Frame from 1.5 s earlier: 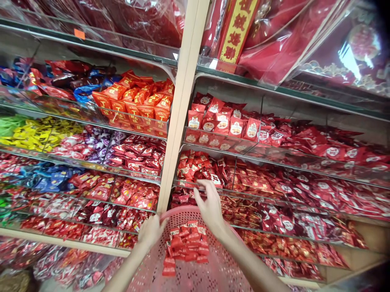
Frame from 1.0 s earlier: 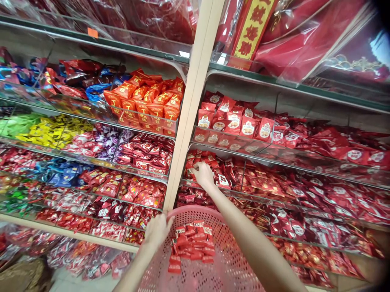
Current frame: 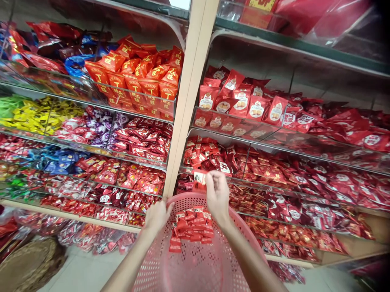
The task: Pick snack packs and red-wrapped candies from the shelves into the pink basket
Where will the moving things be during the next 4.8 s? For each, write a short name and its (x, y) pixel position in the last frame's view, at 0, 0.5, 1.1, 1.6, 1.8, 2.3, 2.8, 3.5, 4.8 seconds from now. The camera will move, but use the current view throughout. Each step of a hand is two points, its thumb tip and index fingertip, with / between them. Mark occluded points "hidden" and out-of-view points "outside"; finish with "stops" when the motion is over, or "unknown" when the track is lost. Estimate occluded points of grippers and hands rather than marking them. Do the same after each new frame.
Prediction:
red and white snack pack: (199, 180) (194, 213) (191, 216) hidden hidden hidden hidden hidden hidden
right hand: (208, 177)/(207, 176) (197, 201)/(198, 204) (188, 220)/(187, 211) (192, 223)/(187, 215) (190, 217)/(188, 218) (183, 222)/(182, 224) (185, 219)/(185, 213) (198, 219)/(196, 222) (203, 238)/(208, 213)

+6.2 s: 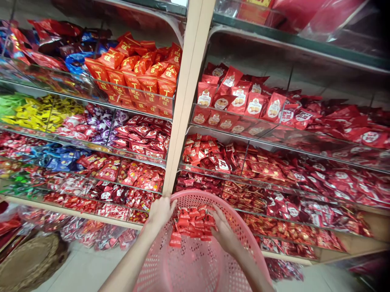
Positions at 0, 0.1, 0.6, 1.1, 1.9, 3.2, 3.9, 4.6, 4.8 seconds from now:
pink plastic basket: (199, 246) (199, 246) (199, 244) (198, 243) (198, 237) (199, 233) (197, 243) (198, 236) (198, 235)
red and white snack pack: hidden hidden hidden hidden (202, 153) (194, 152) (205, 215) hidden hidden
left hand: (175, 200)/(170, 199) (175, 200)/(171, 197) (203, 223)/(202, 217) (206, 223)/(207, 218) (205, 223)/(206, 212) (164, 207)/(163, 201) stops
right hand: (217, 228)/(208, 210) (216, 228)/(208, 210) (210, 221)/(212, 215) (210, 221)/(211, 212) (208, 222)/(215, 210) (196, 154)/(196, 162) (209, 216)/(209, 225) (202, 195)/(208, 209) (199, 162)/(199, 168)

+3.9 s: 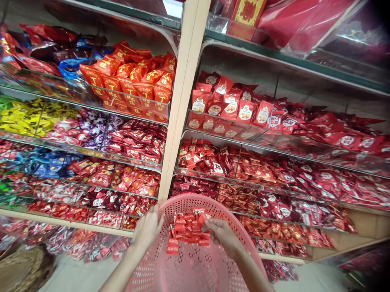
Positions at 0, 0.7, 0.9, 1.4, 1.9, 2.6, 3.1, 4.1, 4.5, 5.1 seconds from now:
pink plastic basket: (194, 248) (195, 241) (195, 240) (194, 239) (193, 246) (195, 246) (195, 243) (194, 239) (193, 244) (194, 246)
red and white snack pack: hidden hidden hidden (190, 155) (195, 166) (189, 212) (186, 211) hidden hidden hidden
red and white snack pack: hidden hidden hidden hidden hidden hidden hidden (191, 160) (195, 162) (198, 211)
right hand: (205, 219)/(205, 229) (198, 198)/(204, 213) (194, 166)/(195, 172) (190, 155)/(189, 154) (206, 165)/(206, 164) (192, 204)/(194, 203) (185, 207)/(183, 206) (193, 153)/(194, 157) (200, 160)/(201, 172) (201, 204)/(207, 216)

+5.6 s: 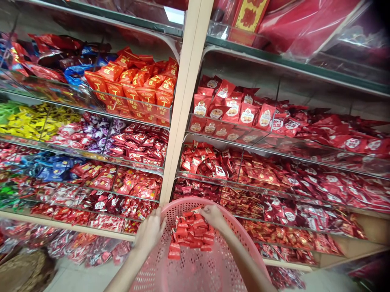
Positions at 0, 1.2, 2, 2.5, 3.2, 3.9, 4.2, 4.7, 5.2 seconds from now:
red and white snack pack: (197, 216) (190, 215) hidden hidden hidden hidden hidden hidden hidden
red and white snack pack: hidden hidden hidden hidden hidden hidden (211, 156) (204, 175) (199, 221)
left hand: (163, 217)/(161, 210) (163, 217)/(161, 209) (163, 217)/(161, 209) (163, 217)/(161, 209) (163, 217)/(161, 210) (163, 217)/(161, 209) (163, 216)/(161, 209) (163, 216)/(162, 208) (178, 216)/(177, 205)
right hand: (199, 210)/(207, 218) (190, 213)/(186, 211) (185, 220)/(183, 224) (184, 220)/(184, 222) (204, 156)/(205, 157) (212, 150)/(214, 151) (214, 148)/(213, 151) (215, 170)/(217, 176) (209, 212)/(212, 220)

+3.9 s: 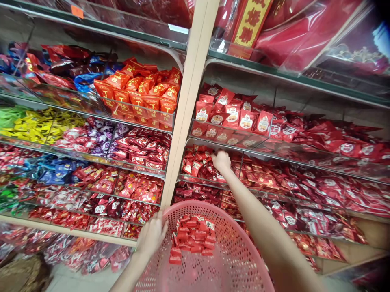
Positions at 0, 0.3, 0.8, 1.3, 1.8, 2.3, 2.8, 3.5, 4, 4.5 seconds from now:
red and white snack pack: hidden (212, 159) (206, 178) (200, 224) (203, 219) (215, 220) (220, 227) (204, 249) (213, 233) (213, 221)
left hand: (165, 220)/(163, 212) (164, 219)/(163, 213) (165, 219)/(163, 211) (179, 219)/(179, 208) (197, 223)/(197, 207) (200, 216)/(197, 210) (209, 220)/(196, 214) (209, 253)/(205, 257) (196, 236)/(194, 239) (169, 208)/(170, 207)
right hand: (213, 154)/(215, 155) (215, 152)/(214, 155) (216, 174)/(218, 179) (210, 215)/(214, 223) (213, 212)/(214, 218) (225, 212)/(227, 218) (225, 216)/(228, 223) (209, 233)/(210, 239) (217, 230)/(218, 239) (214, 217)/(220, 227)

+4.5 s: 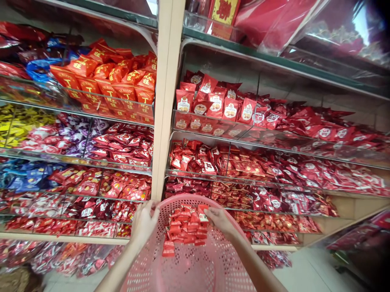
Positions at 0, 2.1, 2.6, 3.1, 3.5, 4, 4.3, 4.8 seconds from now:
pink plastic basket: (190, 248) (192, 255) (193, 247) (195, 243) (195, 246) (212, 251) (226, 252) (258, 250)
red and white snack pack: (203, 213) hidden (211, 249) (211, 247) (216, 250) (234, 269) (255, 284) (291, 282)
left hand: (158, 206)/(159, 205) (162, 210)/(159, 205) (161, 211)/(159, 206) (161, 211)/(159, 204) (164, 210)/(161, 207) (179, 216)/(176, 210) (195, 222)/(192, 214) (222, 223)/(216, 214)

